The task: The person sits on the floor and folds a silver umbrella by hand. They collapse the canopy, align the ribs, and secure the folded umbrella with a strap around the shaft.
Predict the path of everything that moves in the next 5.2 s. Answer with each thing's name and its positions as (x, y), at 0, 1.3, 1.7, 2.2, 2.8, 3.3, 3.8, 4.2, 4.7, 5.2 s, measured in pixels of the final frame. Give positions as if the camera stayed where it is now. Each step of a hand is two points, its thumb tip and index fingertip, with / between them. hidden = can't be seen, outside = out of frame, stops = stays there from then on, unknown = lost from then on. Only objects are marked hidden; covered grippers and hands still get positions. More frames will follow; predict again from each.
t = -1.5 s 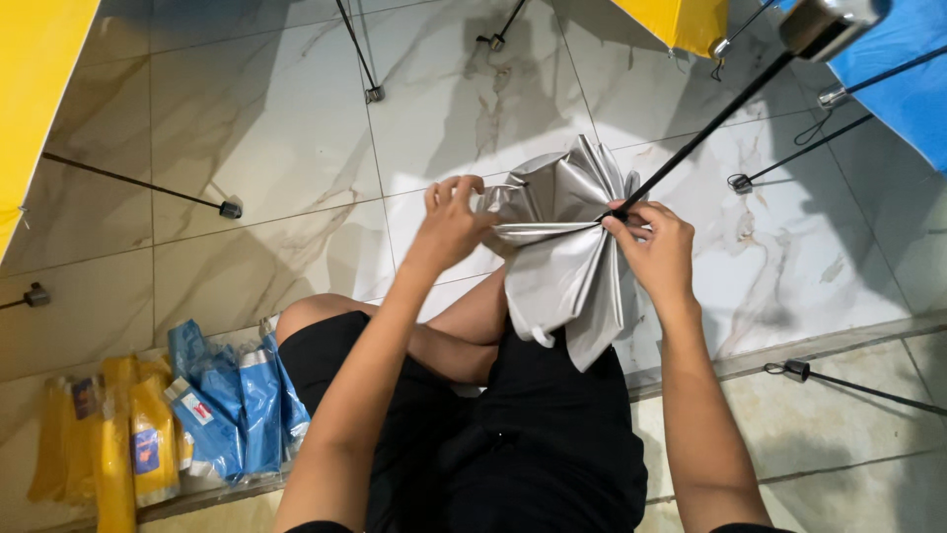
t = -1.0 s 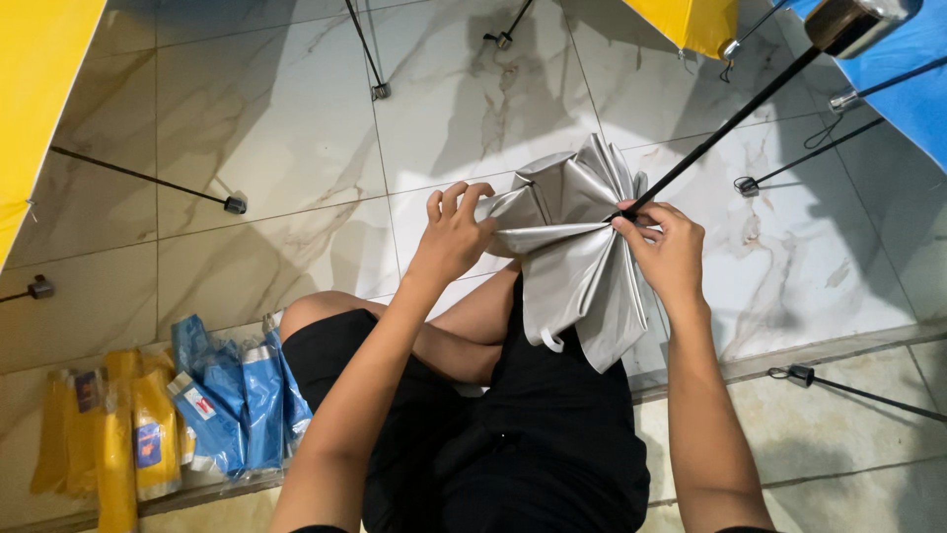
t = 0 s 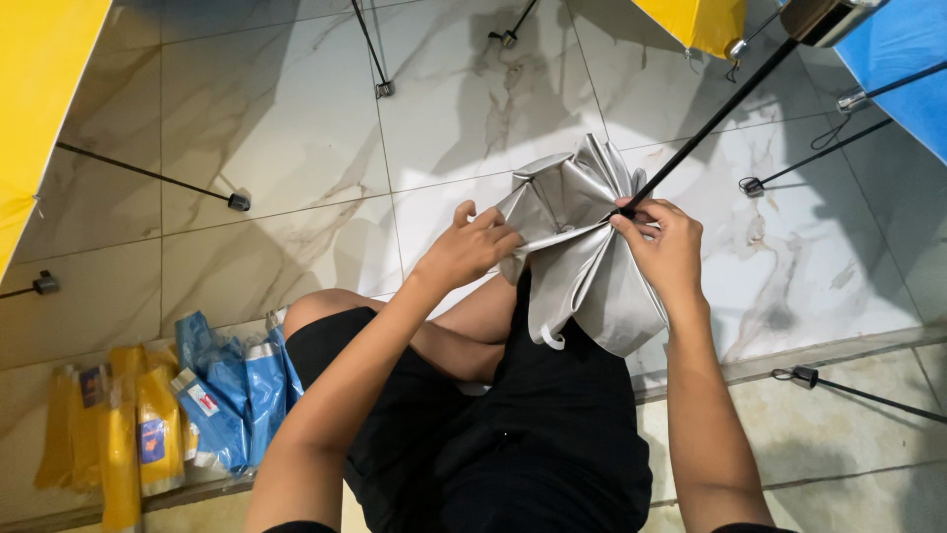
left hand: (505, 246)/(505, 246) (482, 265)/(484, 253) (503, 279)/(495, 282) (498, 294)/(498, 269) (478, 252)/(487, 252) (476, 245)/(471, 243) (480, 258)/(461, 252) (505, 211)/(509, 197) (555, 233)/(563, 214) (573, 237)/(585, 223)
right hand: (613, 220)/(619, 202) (600, 222)/(605, 206) (598, 224)/(605, 207) (598, 227)/(603, 209) (605, 221)/(611, 205) (608, 222)/(612, 206) (602, 223)/(609, 206) (596, 226)/(601, 210) stops

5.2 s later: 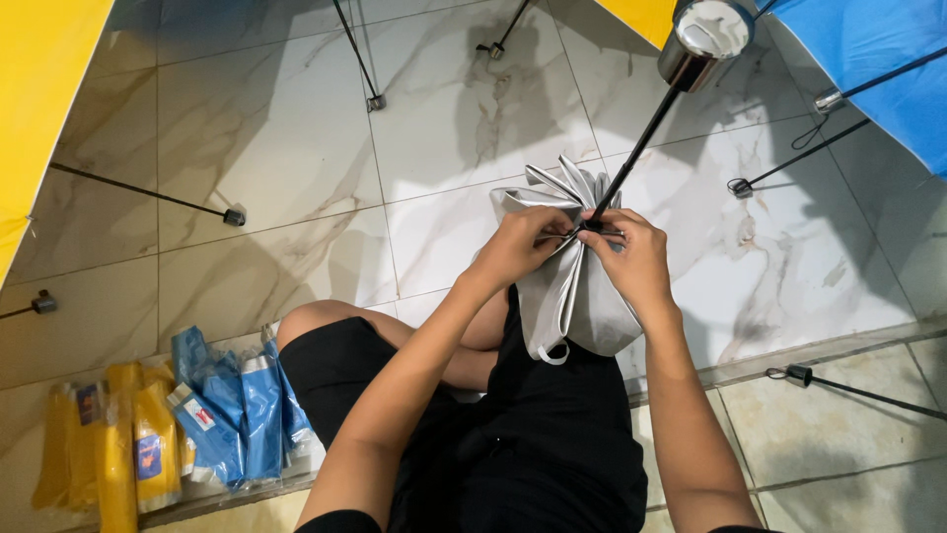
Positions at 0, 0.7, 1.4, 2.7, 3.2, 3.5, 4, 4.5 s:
left hand: (559, 243)/(570, 228) (573, 248)/(576, 224) (573, 239)/(576, 226) (536, 243)/(545, 233) (500, 269)/(497, 258) (496, 269)/(502, 260) (496, 254)/(498, 245) (510, 279)/(528, 271)

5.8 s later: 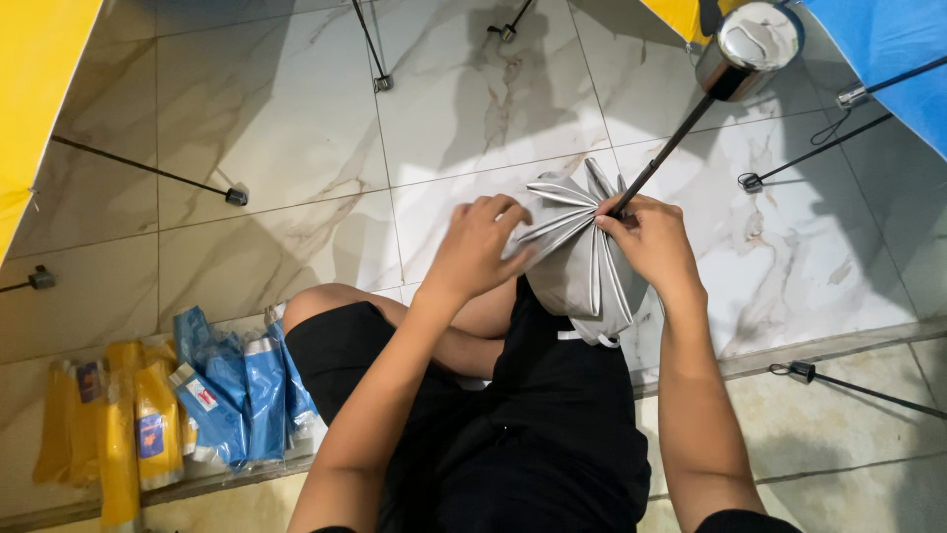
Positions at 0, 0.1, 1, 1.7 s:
silver folding umbrella: (595, 219) (594, 215) (605, 202) (566, 198)
left hand: (527, 254)/(526, 226) (538, 267)/(543, 223) (473, 200)/(476, 194) (528, 196)/(533, 223)
right hand: (600, 217)/(598, 212) (599, 212)/(597, 207) (608, 185)/(611, 184) (561, 193)/(568, 191)

